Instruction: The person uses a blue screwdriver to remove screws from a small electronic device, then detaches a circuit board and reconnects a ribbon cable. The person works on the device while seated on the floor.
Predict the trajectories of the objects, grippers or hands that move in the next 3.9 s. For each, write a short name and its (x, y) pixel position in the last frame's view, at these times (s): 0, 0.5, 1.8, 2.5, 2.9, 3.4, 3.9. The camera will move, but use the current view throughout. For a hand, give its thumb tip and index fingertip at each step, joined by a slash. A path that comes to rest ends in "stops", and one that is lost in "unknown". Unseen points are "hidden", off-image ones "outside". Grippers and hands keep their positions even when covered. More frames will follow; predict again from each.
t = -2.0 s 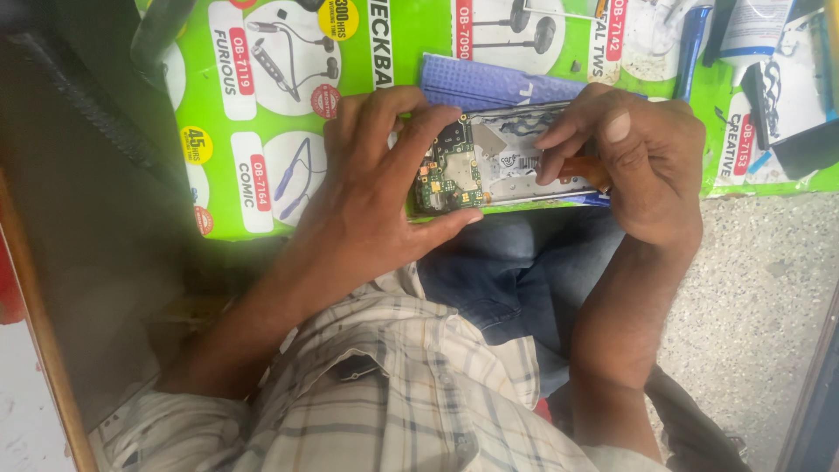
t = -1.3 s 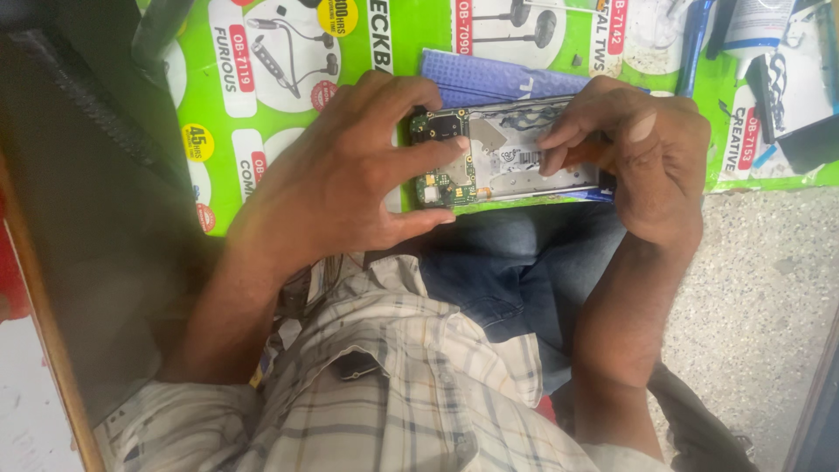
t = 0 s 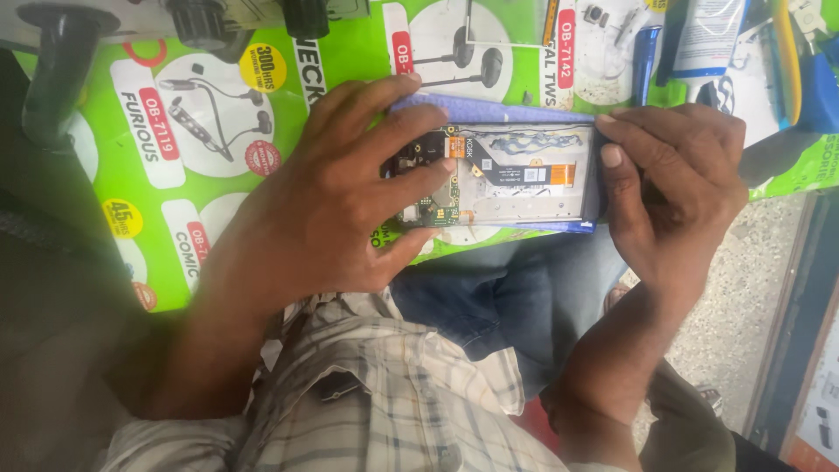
opened smartphone with exposed circuit board: (501, 177) (498, 172) (477, 171) stops
left hand: (426, 234)/(443, 175) (429, 231)/(444, 168) (422, 233)/(434, 165) stops
right hand: (607, 146)/(608, 129) (559, 153)/(570, 123) (492, 155)/(489, 129) (507, 130)/(489, 98) (477, 131)/(468, 101) (473, 119)/(464, 94) (567, 44)/(579, 39)

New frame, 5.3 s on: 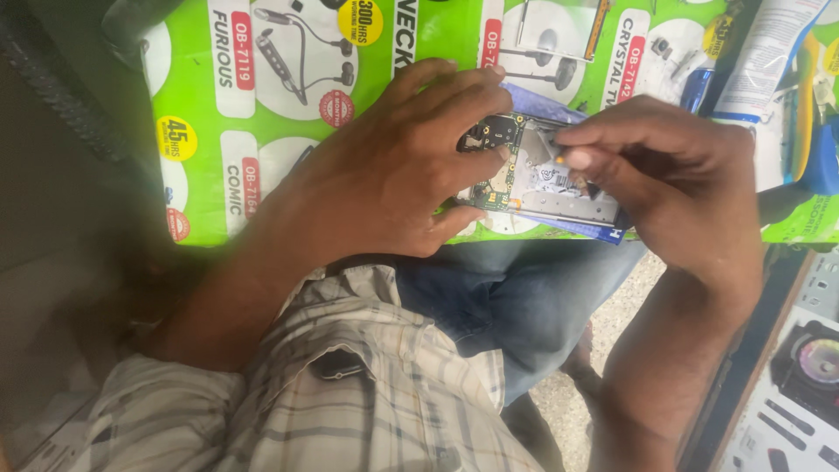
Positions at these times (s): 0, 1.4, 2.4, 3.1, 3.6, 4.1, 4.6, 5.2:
opened smartphone with exposed circuit board: (545, 170) (544, 172) (547, 177) (521, 174) (557, 169) (562, 175) (558, 175) (542, 176)
black ribbon cable with orange ends: (577, 168) (569, 171) (568, 170) (572, 171) (574, 172) (567, 174) (556, 176) (547, 176)
right hand: (575, 149)/(572, 128) (530, 129)/(552, 116) (528, 130)/(556, 123) (533, 159)/(523, 137) (664, 208)/(640, 181) (592, 219)/(587, 181) (563, 201)/(559, 163) (554, 189)/(549, 155)

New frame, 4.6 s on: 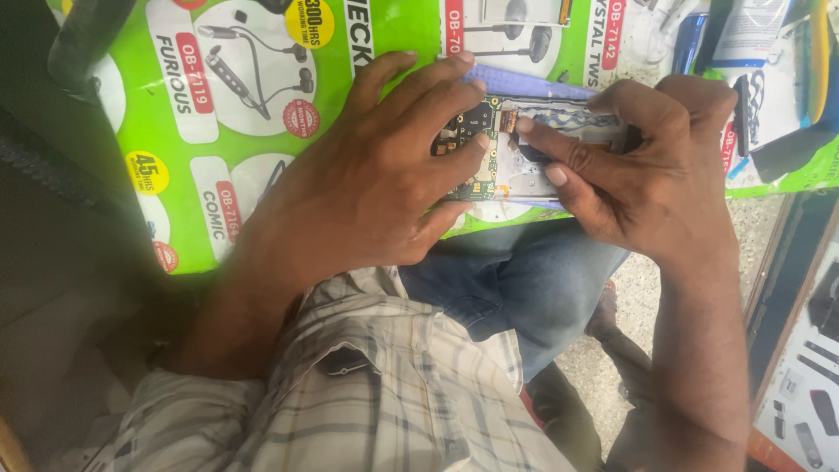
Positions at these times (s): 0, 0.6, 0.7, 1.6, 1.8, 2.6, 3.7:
opened smartphone with exposed circuit board: (535, 151) (518, 153) (516, 152) (507, 173) (508, 172) (508, 174) (521, 160)
black ribbon cable with orange ends: (535, 151) (525, 155) (521, 155) (521, 167) (519, 168) (520, 167) (519, 156)
left hand: (465, 212)/(477, 145) (461, 207)/(472, 150) (456, 206)/(470, 151) (426, 188)/(474, 148) (427, 188)/(477, 145) (427, 188)/(472, 150) (433, 195)/(471, 160)
right hand: (549, 174)/(540, 134) (536, 164)/(526, 128) (532, 167)/(518, 129) (530, 160)/(520, 126) (532, 166)/(522, 130) (526, 158)/(515, 128) (543, 198)/(540, 164)

